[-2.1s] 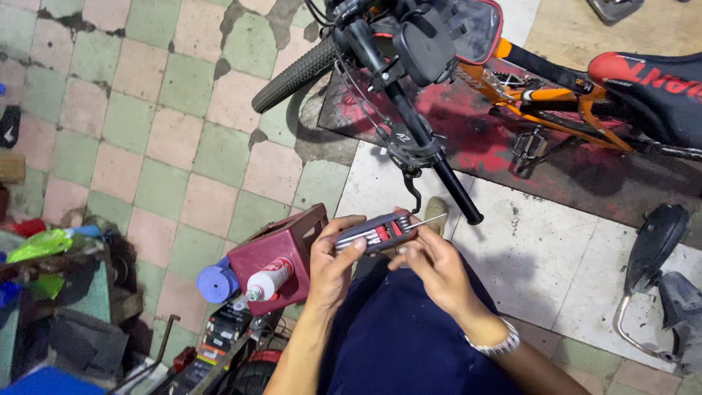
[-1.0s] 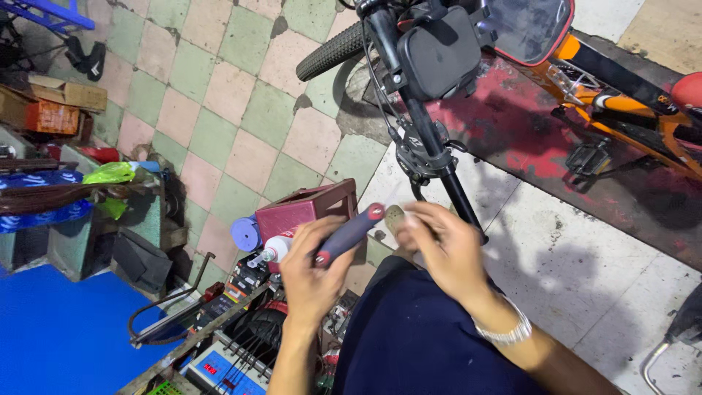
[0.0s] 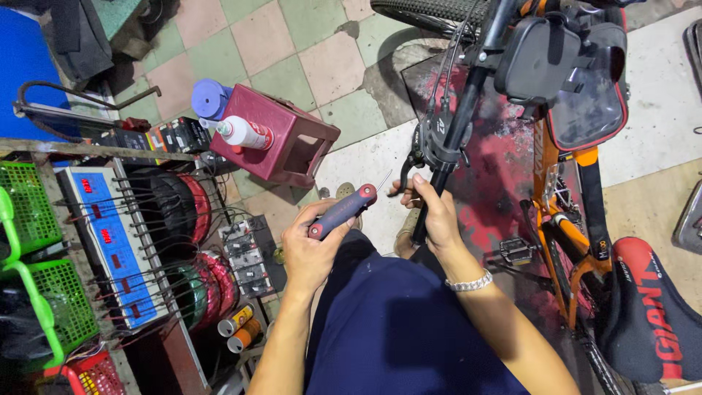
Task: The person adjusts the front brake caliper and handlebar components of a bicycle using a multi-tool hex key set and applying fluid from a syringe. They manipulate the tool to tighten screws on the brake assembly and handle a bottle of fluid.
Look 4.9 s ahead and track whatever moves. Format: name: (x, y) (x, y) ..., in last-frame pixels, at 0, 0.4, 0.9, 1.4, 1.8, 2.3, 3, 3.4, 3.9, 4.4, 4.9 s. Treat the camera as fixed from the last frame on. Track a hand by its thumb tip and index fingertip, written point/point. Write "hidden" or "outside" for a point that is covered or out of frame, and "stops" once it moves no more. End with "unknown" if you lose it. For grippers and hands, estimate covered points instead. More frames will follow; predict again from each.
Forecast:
grey and red folding hex key multi-tool: (342, 212) (349, 209) (353, 205) (350, 201) (344, 200) (349, 193) (371, 181) (373, 187) (356, 177) (357, 182) (362, 175)
left hand: (351, 219)/(339, 207) (357, 216)/(343, 203) (360, 213)/(349, 200) (359, 209)/(347, 195) (353, 210)/(343, 192) (349, 202)/(347, 178) (346, 189)/(367, 169) (346, 197)/(372, 171) (364, 189)/(356, 149) (353, 178)/(345, 156) (359, 181)/(355, 148)
right hand: (419, 180)/(400, 189) (417, 182)/(398, 191) (412, 197)/(398, 192) (404, 187)/(408, 197) (415, 216)/(417, 213) (395, 182)/(378, 174) (399, 174)/(384, 161) (399, 180)/(385, 169) (392, 186)/(378, 164) (394, 192)/(376, 174) (392, 194)/(376, 170)

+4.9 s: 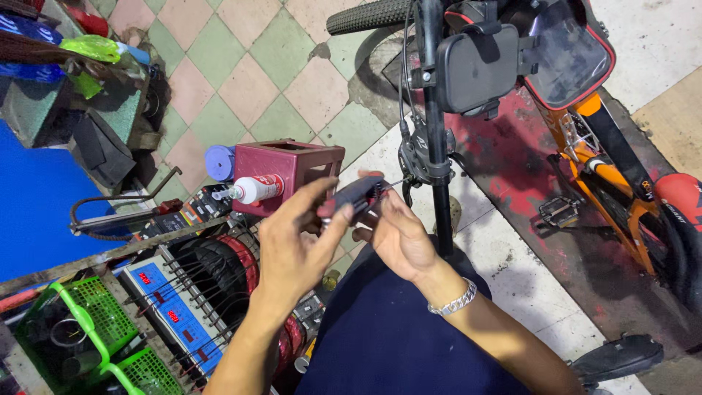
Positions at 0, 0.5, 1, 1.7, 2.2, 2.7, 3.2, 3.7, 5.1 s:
grey and red folding hex key multi-tool: (353, 199) (356, 200) (359, 200) (356, 233) (433, 264) (446, 260) stops
left hand: (347, 209)/(334, 179) (346, 219)/(331, 182) (343, 227)/(336, 191) (330, 214)/(330, 203) (407, 187)/(405, 173) (414, 178)/(406, 172) (415, 174)/(404, 166) (416, 173)/(396, 167) (392, 167)/(395, 186)
right hand: (390, 204)/(369, 185) (391, 203)/(368, 177) (388, 188)/(360, 189) (382, 191)/(355, 211) (428, 220)/(418, 236) (437, 215)/(427, 235) stops

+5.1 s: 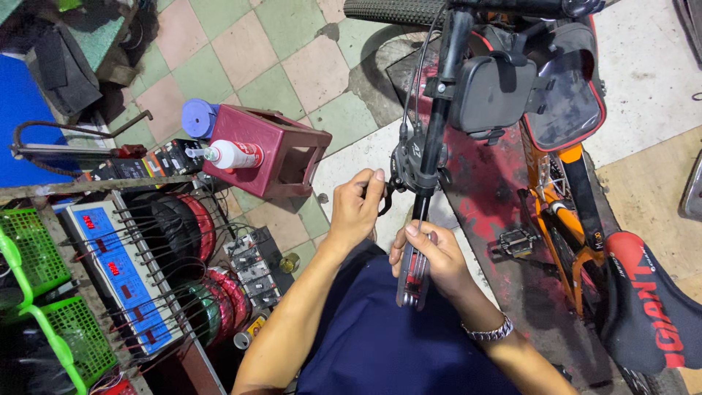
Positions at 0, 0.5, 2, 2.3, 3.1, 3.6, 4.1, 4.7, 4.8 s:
grey and red folding hex key multi-tool: (415, 271) (481, 288) (306, 167) (301, 109) (279, 96) (292, 73) (251, 110) (241, 135) (243, 128)
left hand: (382, 174)/(380, 193) (281, 169)/(293, 184) (256, 174)/(262, 186) (265, 108)/(272, 119) (282, 146)/(284, 150) (288, 128)/(289, 133) (218, 104)/(220, 102) (211, 171)/(206, 161) (220, 179)/(209, 164)
right hand: (412, 227)/(399, 245) (491, 253)/(466, 271) (283, 138)/(287, 143) (280, 84)/(283, 87) (261, 86)/(269, 89) (266, 62)/(273, 61) (235, 109)/(226, 87) (230, 134)/(214, 115) (238, 132)/(221, 109)

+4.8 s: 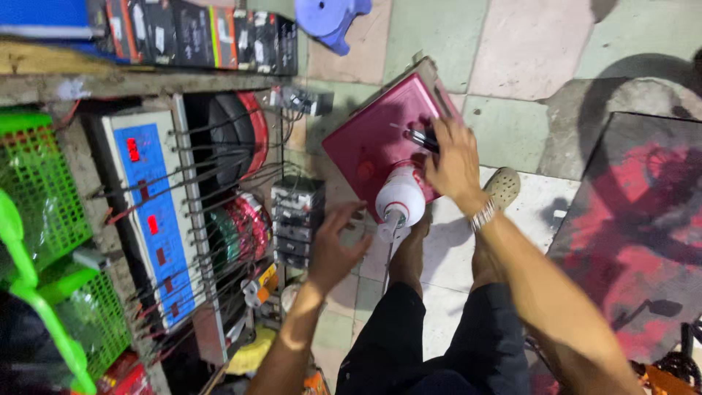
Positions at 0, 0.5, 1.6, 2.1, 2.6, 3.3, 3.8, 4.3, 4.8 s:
grey and red folding hex key multi-tool: (424, 139) (445, 142) stops
clear plastic syringe barrel: (392, 228) (393, 231) outside outside outside outside outside outside outside
white fluid bottle with red label: (401, 195) (402, 197) (427, 238) stops
left hand: (370, 234)/(365, 199) (393, 229)/(391, 210) outside outside outside outside outside outside outside
right hand: (423, 158)/(426, 107) (400, 231)/(409, 181) outside outside outside outside outside outside outside

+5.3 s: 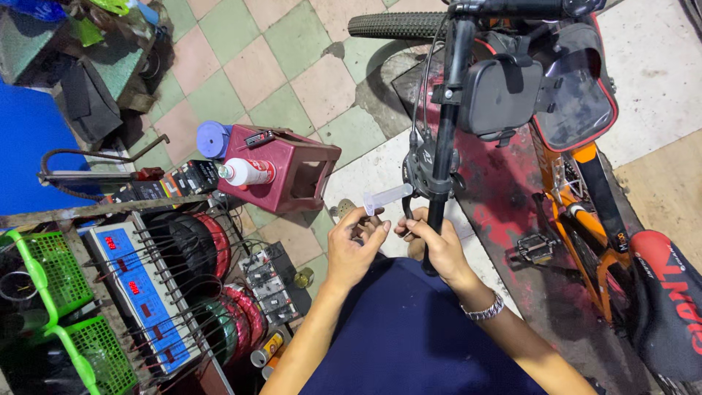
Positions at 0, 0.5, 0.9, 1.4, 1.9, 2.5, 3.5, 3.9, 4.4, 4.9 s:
white fluid bottle with red label: (247, 171) (247, 171) (247, 171) (247, 171) (247, 171) (247, 171) (239, 175) (239, 226) (316, 261) (325, 226)
black bicycle brake lever: (407, 207) (401, 208) (408, 208) (400, 207) (400, 206) (401, 222) stops
left hand: (386, 225)/(378, 213) (387, 223)/(382, 213) (385, 222)/(381, 213) (381, 225)/(378, 216) (379, 225)/(376, 217) (375, 227)/(373, 218) (257, 174)/(226, 164) (241, 255)/(205, 207) (329, 300)/(313, 224) (340, 252)/(315, 194)
right hand: (413, 221)/(404, 226) (410, 223)/(395, 218) (410, 229)/(412, 235) (434, 248)/(392, 218) (441, 250)/(401, 225) (437, 239)/(400, 220) (294, 229)/(304, 208) (250, 249)/(260, 194) (325, 300)/(332, 232) (330, 269)/(351, 217)

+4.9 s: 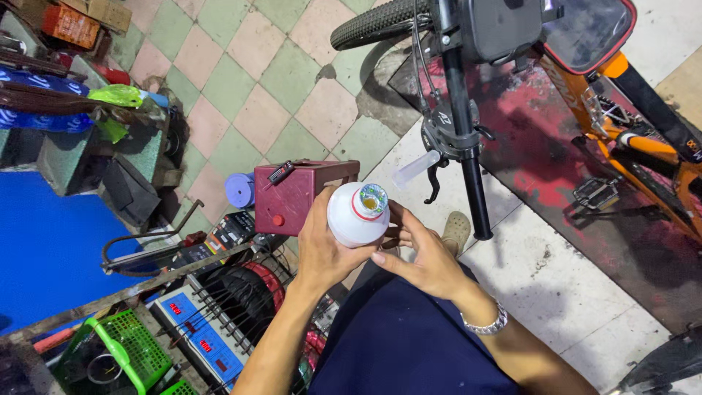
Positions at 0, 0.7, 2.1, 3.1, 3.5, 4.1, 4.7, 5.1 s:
white fluid bottle with red label: (356, 215) (353, 211) (332, 208) (325, 208) (324, 208) (321, 208) (332, 208) (347, 201)
left hand: (380, 238)/(337, 186) (374, 241)/(337, 184) (346, 240)/(324, 174) (336, 249)/(320, 171) (334, 246)/(320, 172) (332, 247)/(317, 171) (340, 244)/(322, 174) (364, 228)/(327, 172)
right hand: (375, 257)/(381, 201) (368, 247)/(370, 201) (407, 181)/(387, 180) (405, 182)/(384, 182) (404, 182)/(383, 181) (404, 183)/(381, 183) (405, 184)/(385, 185) (410, 182)/(389, 189)

